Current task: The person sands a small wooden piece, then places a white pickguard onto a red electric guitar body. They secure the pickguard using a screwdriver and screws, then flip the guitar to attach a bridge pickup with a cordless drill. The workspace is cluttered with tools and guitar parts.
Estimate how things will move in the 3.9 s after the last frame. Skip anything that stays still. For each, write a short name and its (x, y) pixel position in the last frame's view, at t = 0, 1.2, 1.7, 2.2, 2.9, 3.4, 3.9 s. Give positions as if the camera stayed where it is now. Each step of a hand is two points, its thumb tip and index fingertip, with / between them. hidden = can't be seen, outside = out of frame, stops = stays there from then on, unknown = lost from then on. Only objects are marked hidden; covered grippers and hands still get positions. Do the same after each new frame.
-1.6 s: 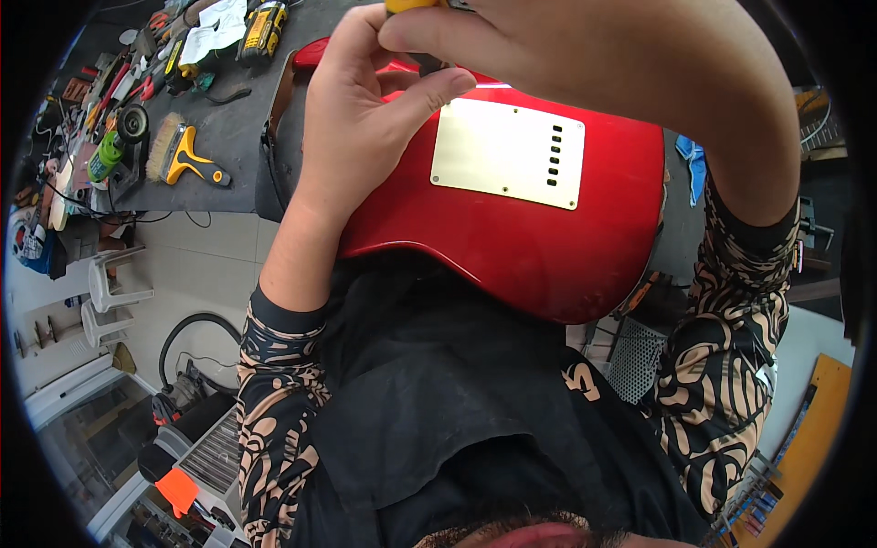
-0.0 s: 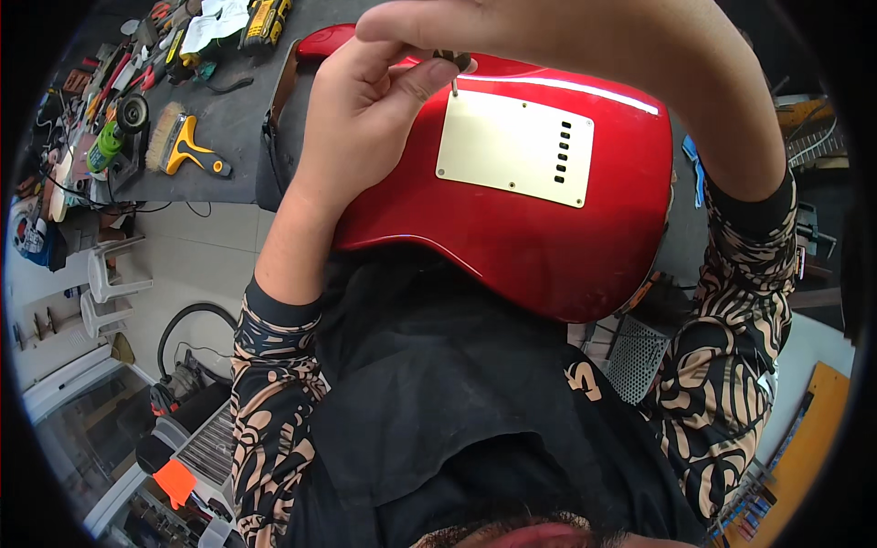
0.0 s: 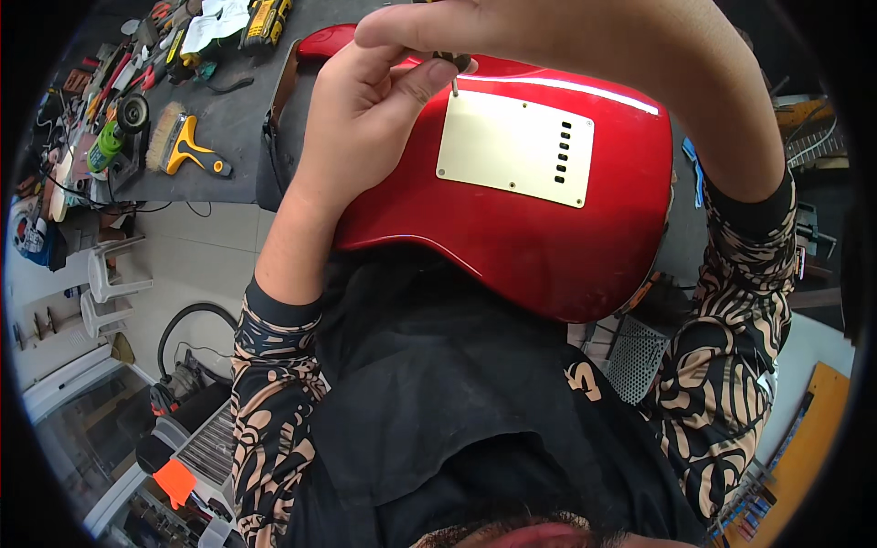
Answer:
yellow and black screwdriver: (452, 58) (457, 64) (454, 57) (219, 48) (173, 128) (198, 118) (207, 91)
small metal screw: (455, 95) (459, 100) hidden hidden (471, 110) stops
left hand: (450, 71)/(451, 31) (439, 72)/(444, 37) (453, 77)/(461, 48) (195, 58)/(232, 25) (156, 143)/(176, 106) (180, 131)/(203, 97) (189, 105)/(214, 66)
right hand: (403, 21)/outside (471, 9)/outside (402, 0)/outside (523, 112)/(471, 88) outside outside outside

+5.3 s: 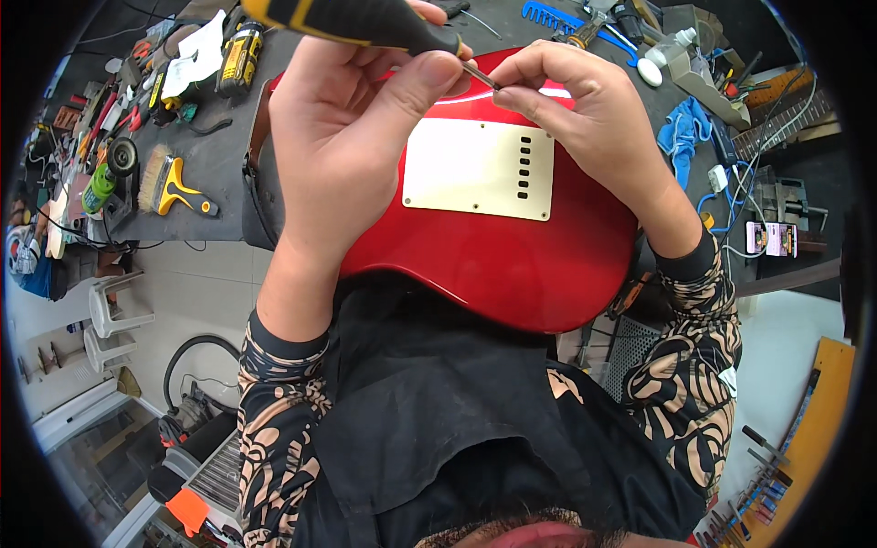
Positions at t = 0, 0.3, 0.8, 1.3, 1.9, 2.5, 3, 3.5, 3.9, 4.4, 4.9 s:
yellow and black screwdriver: (404, 30) (480, 50) (482, 51) (477, 66) (447, 73) (435, 77) (443, 76) (423, 72) (443, 88) stops
small metal screw: (497, 89) (482, 120) (481, 120) (469, 127) (457, 125) (454, 129) (458, 128) (453, 128) hidden hidden hidden
left hand: (434, 61)/(441, 17) (473, 83)/(477, 45) (495, 87)/(484, 60) (478, 102)/(489, 56) (451, 106)/(445, 54) (453, 117)/(446, 46) (455, 114)/(459, 73) (453, 107)/(449, 70) (470, 104)/(453, 49) (449, 94)/(454, 55) (456, 105)/(454, 68)
right hand: (504, 97)/(503, 79) (494, 115)/(498, 104) (493, 119)/(492, 106) (532, 38)/outside (493, 106)/(511, 67) (508, 117)/(523, 75) (528, 126)/(542, 85) (504, 132)/(517, 86) (463, 115)/(472, 69) (439, 109)/(446, 61) (426, 108)/(432, 56)

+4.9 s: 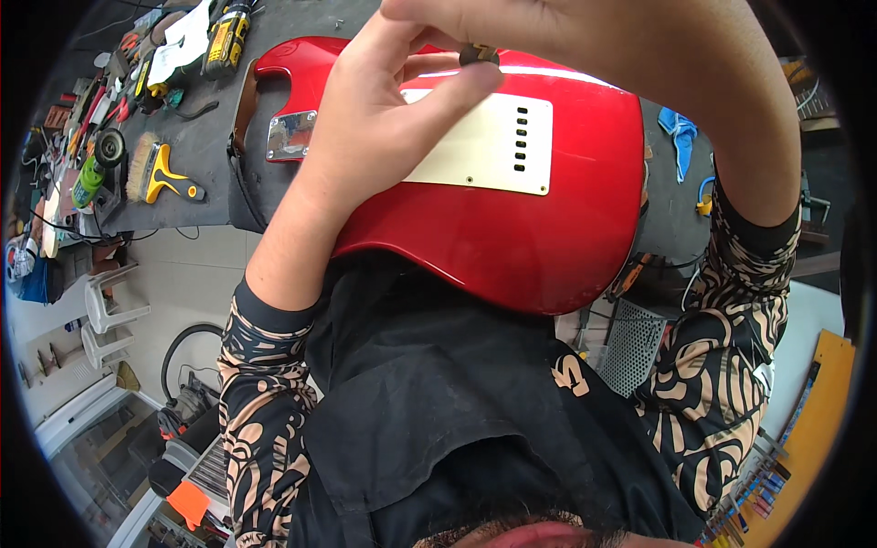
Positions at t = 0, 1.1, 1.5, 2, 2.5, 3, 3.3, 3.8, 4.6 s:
yellow and black screwdriver: (477, 52) (480, 54) (486, 26) (193, 14) (128, 158) (136, 174) (154, 150) (232, 53) outside
left hand: (480, 73)/(478, 32) (473, 54)/(487, 17) (490, 62)/(501, 14) (157, 29)/outside (105, 178)/(118, 141) (118, 189)/(132, 153) (131, 165)/(148, 130) (195, 60)/(222, 29) outside
right hand: (458, 67)/(465, 10) (476, 64)/(482, 1) outside (544, 125)/(516, 92) outside (348, 9)/(350, 7) outside outside (559, 68)/(539, 51)

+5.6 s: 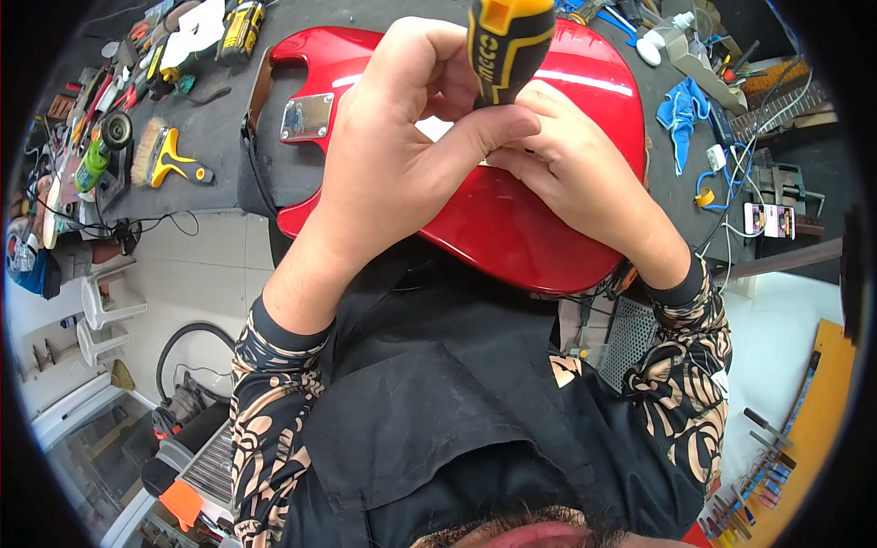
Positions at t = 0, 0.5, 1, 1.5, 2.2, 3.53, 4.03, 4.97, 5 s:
yellow and black screwdriver: (504, 68) (519, 97) (454, 96) (457, 101) (442, 96) (215, 69) (143, 169) (400, 11) (418, 13)
small metal screw: (485, 160) (470, 155) (448, 148) (449, 146) hidden (487, 174) stops
left hand: (516, 121)/(488, 59) (510, 134)/(506, 72) (457, 140)/(468, 62) (439, 120)/(452, 74) (448, 124)/(454, 77) (200, 88)/(198, 39) (129, 187)/(133, 156) (446, 46)/outside (472, 58)/outside
right hand: (498, 156)/(494, 141) (512, 147)/(500, 129) (500, 89)/(399, 22) (500, 101)/(398, 37) (472, 91)/(366, 33) outside (362, 17)/(354, 14) (556, 112)/(548, 98) (563, 120)/(554, 104)

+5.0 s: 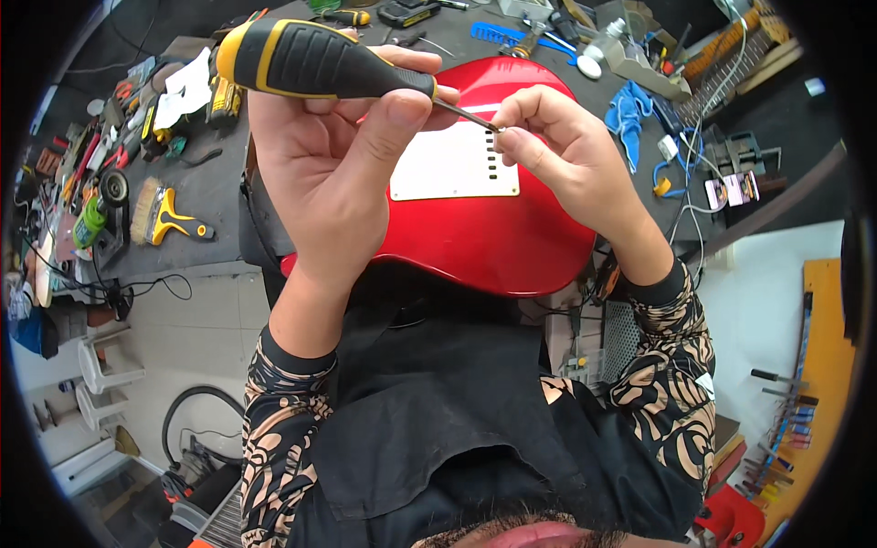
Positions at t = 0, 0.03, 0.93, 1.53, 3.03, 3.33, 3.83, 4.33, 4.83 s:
yellow and black screwdriver: (367, 74) (386, 75) (540, 115) (542, 129) (500, 132) (498, 125) (508, 131) stops
small metal screw: (500, 130) (506, 134) (507, 181) (512, 185) hidden (478, 176) hidden hidden hidden
left hand: (401, 96)/(356, 24) (420, 102)/(373, 25) (526, 146)/(519, 93) (522, 160)/(535, 112) (515, 166)/(497, 112) (497, 165)/(491, 93) (515, 171)/(507, 103) (504, 164)/(492, 110) (509, 160)/(500, 101)
right hand: (501, 136)/(494, 126) (508, 141)/(500, 130) (519, 180)/(521, 174) (562, 143)/(554, 102) (520, 118)/(564, 83) (524, 131)/(574, 97) (518, 125)/(573, 101) (496, 115)/(555, 99) (496, 97)/(566, 94)

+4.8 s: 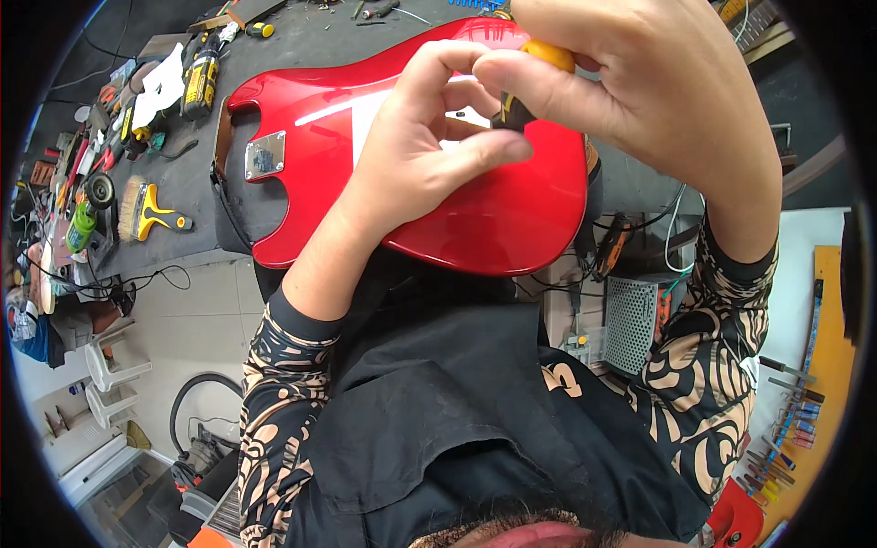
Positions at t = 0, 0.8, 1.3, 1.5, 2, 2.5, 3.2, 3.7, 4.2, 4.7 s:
yellow and black screwdriver: (518, 107) (497, 102) (491, 99) (502, 98) (327, 30) (272, 21) (268, 34) stops
small brown and black block: (592, 159) (592, 159) hidden hidden hidden hidden hidden hidden (577, 107) (616, 68)
left hand: (519, 136)/(507, 66) (509, 144)/(505, 87) (502, 144)/(494, 75) (491, 140)/(510, 90) (186, 3)/outside (256, 39)/(261, 23) (589, 220)/(603, 158) (479, 261)/(488, 185) (298, 245)/(316, 185) (301, 248)/(301, 187)
right hand: (504, 60)/(593, 59) (438, 64)/(544, 65) (492, 114)/(561, 75) (494, 112)/(564, 76) (493, 143)/(482, 79) (474, 128)/(447, 86) (605, 137)/(583, 104) (598, 138)/(570, 82) (558, 131)/(544, 55) (614, 84)/(620, 43)

